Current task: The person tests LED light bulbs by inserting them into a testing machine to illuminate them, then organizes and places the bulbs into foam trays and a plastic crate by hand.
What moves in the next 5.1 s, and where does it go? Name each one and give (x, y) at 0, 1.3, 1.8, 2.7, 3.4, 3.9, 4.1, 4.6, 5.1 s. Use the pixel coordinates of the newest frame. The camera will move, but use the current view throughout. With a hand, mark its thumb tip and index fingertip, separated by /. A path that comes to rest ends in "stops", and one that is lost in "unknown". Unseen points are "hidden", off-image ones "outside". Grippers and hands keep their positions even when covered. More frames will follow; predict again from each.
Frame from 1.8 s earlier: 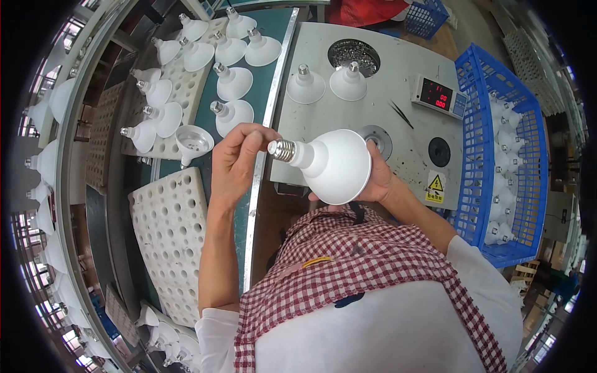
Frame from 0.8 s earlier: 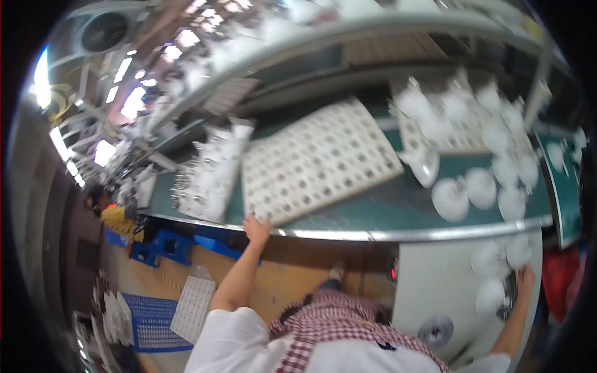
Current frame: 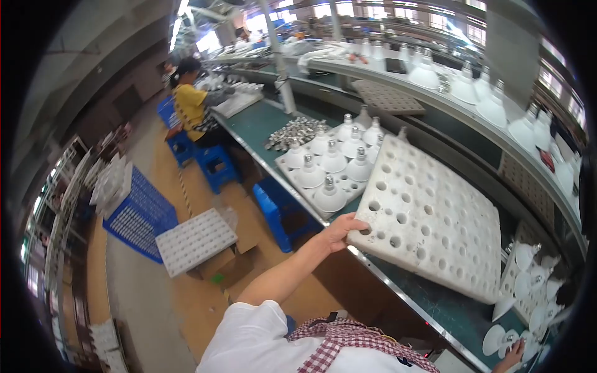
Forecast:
empty white foam tray: (431, 219) (187, 216) (223, 199) (223, 199) hidden hidden hidden hidden hidden
white foam bulb tray: (331, 168) (331, 168) (331, 168) (364, 177) (417, 216) (434, 222) stops
white LED bulb: (504, 308) (504, 308) (504, 308) (504, 308) (504, 308) (504, 308) (492, 277) (483, 306) (457, 370)
white LED bulb: (403, 148) (403, 148) (403, 148) (422, 167) (449, 276) (444, 276) stops
bunch of white LED bulbs: hidden hidden (378, 139) (388, 142) (463, 220) (467, 227) stops
bunch of white LED bulbs: hidden hidden (342, 168) (352, 174) (407, 211) (415, 211) stops
left hand: (367, 225)/(374, 217) (170, 251)/(172, 254) (306, 196)/(305, 197) (316, 204)/(315, 208) (355, 173)/(354, 181) (346, 159)/(346, 163) (383, 162)/(383, 158) (501, 262)/(507, 257) (504, 306)/(501, 312)
right hand: (520, 337)/(523, 336) (408, 221)/(409, 219) (407, 189)/(413, 189) (434, 167)/(431, 170) (464, 286)/(461, 288) (477, 293)/(485, 299) (490, 282)/(494, 286) (492, 315)/(489, 315) outside

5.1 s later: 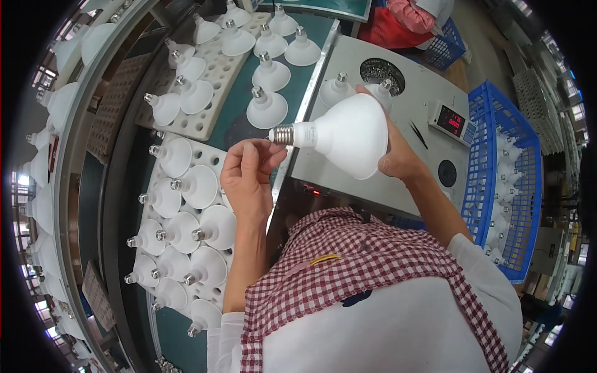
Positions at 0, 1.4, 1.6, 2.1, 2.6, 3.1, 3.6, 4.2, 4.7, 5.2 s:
white LED bulb: (343, 135) (462, 171) (458, 169) (456, 169) (399, 153) (400, 147) (380, 159) (330, 63) (347, 65) (347, 65)
white LED bulb: (216, 227) (216, 227) (216, 227) (216, 227) (216, 227) (216, 227) (216, 227) (216, 227) (216, 227) (234, 199)
left hand: (249, 145)/(258, 139) (239, 177)/(225, 166) (237, 176)/(219, 166) (238, 178)/(216, 170) (273, 185)/(263, 176) (305, 176)/(298, 163) (368, 131)/(360, 112) (331, 48)/(324, 40) (222, 210)/(202, 203) (222, 196)/(213, 187)
right hand: (378, 170)/(357, 90) (455, 186)/(471, 156) (454, 186)/(465, 155) (457, 175)/(462, 150) (401, 171)/(396, 130) (403, 164)/(398, 125) (419, 140)/(372, 142) (446, 186)/(419, 179) (300, 175)/(292, 171) (269, 191)/(258, 165)

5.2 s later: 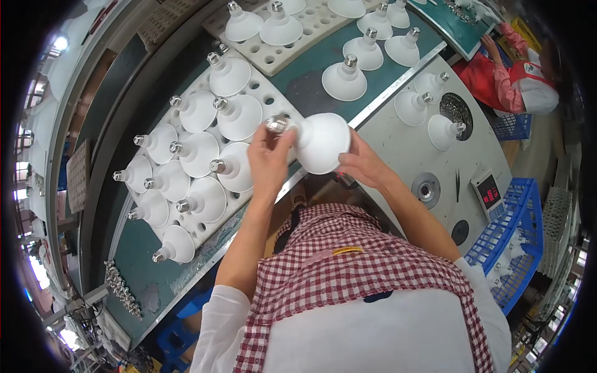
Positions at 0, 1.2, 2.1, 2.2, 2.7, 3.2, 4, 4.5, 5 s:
white LED bulb: (319, 142) (295, 134) (321, 144) (326, 143) (339, 141) (382, 130) (399, 162) (438, 214) (491, 288)
bunch of white LED bulbs: (221, 101) (221, 101) (233, 110) (226, 112) (204, 120) (214, 91) (240, 79) (365, 113) (438, 177)
left hand: (297, 132)/(289, 120) (277, 146)/(255, 124) (206, 77)/(198, 68) (189, 72)/(174, 66) (196, 88)/(193, 78) (223, 63)/(219, 55) (259, 47)/(263, 33) (433, 131)/(445, 122) (498, 215)/(504, 207)
right hand: (345, 152)/(335, 124) (300, 143)/(312, 128) (333, 119)/(318, 123) (338, 115)/(323, 120) (356, 111)/(340, 116) (426, 124)/(408, 119) (433, 168)/(423, 157) (459, 237)/(454, 226) (499, 302)/(497, 297)

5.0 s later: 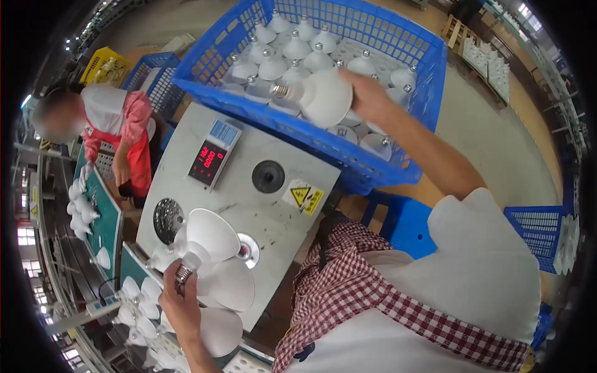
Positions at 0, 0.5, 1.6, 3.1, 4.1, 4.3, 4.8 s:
white LED bulb: (322, 97) (340, 43) (340, 46) (340, 46) hidden hidden hidden
bunch of white LED bulbs: (218, 278) (255, 142) (337, 47) (315, 31) hidden hidden hidden
left hand: (192, 279)/(180, 266) (223, 147)/(213, 138) (345, 40)/(348, 31) (312, 28)/(310, 20) (232, 201)/(227, 194) (242, 224)/(237, 218) (242, 231)/(237, 225)
right hand: (339, 71)/(332, 76) (351, 43)/(350, 45) (363, 50)/(355, 36) (320, 43)/(314, 33) (281, 32)/(277, 24) (272, 45)/(270, 40) (276, 37)/(273, 31)

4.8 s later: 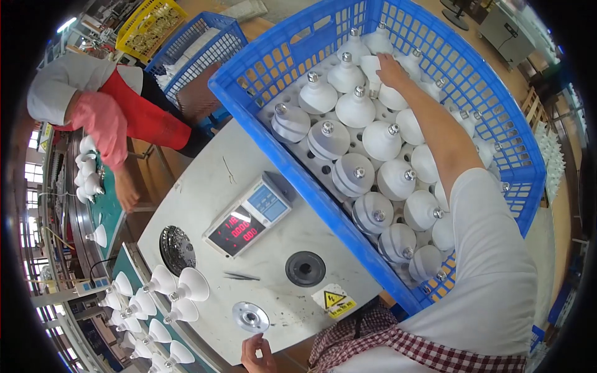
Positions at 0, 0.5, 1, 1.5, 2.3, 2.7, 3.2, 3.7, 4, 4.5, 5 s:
white LED bulb: (372, 72) (377, 56) (383, 59) hidden hidden hidden hidden hidden hidden hidden hidden
white LED bulb: (346, 75) (346, 75) (345, 75) (332, 69) hidden hidden hidden hidden hidden hidden hidden
white LED bulb: (317, 95) (317, 95) (317, 95) (317, 95) (293, 91) hidden hidden hidden hidden hidden hidden
left hand: (264, 342)/(260, 335) (266, 333)/(262, 326) (267, 332)/(263, 325) (272, 329)/(268, 323) (262, 360)/(258, 355) outside outside outside outside outside outside
right hand: (378, 68)/(377, 57) (390, 51)/(390, 55) (344, 63)/(341, 47) (328, 54)/(327, 46) (266, 83)/(257, 72) (180, 242)/(169, 230) outside outside outside stops

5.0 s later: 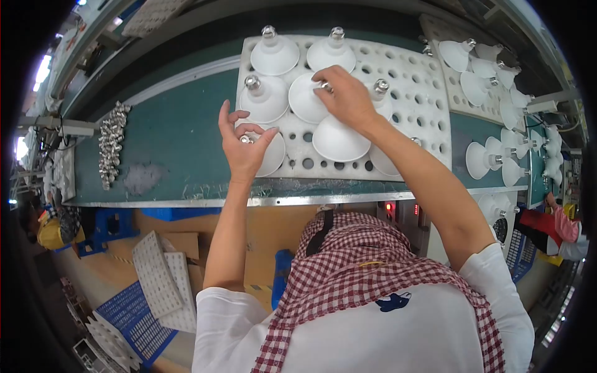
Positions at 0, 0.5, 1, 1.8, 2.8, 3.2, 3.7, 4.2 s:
bunch of white LED bulbs: (334, 114) (331, 117) (468, 119) (461, 113) outside (455, 344) (454, 335) (442, 344)
bunch of white LED bulbs: (263, 101) (261, 123) (249, 103) (249, 65) (470, 342) (468, 328) (464, 325) (462, 328)
left hand: (273, 129)/(227, 101) (275, 147)/(228, 121) (273, 88)/(263, 70) (272, 24)/(273, 12) (478, 364)/(479, 365) (478, 350)/(481, 349) (476, 346)/(479, 343) (473, 349)/(476, 348)
right hand: (318, 91)/(318, 81) (323, 86)/(321, 70) (416, 79)/(403, 62) (478, 93)/(479, 73) outside (466, 353)/(469, 352) (467, 344)/(470, 342) (459, 348)/(460, 348)

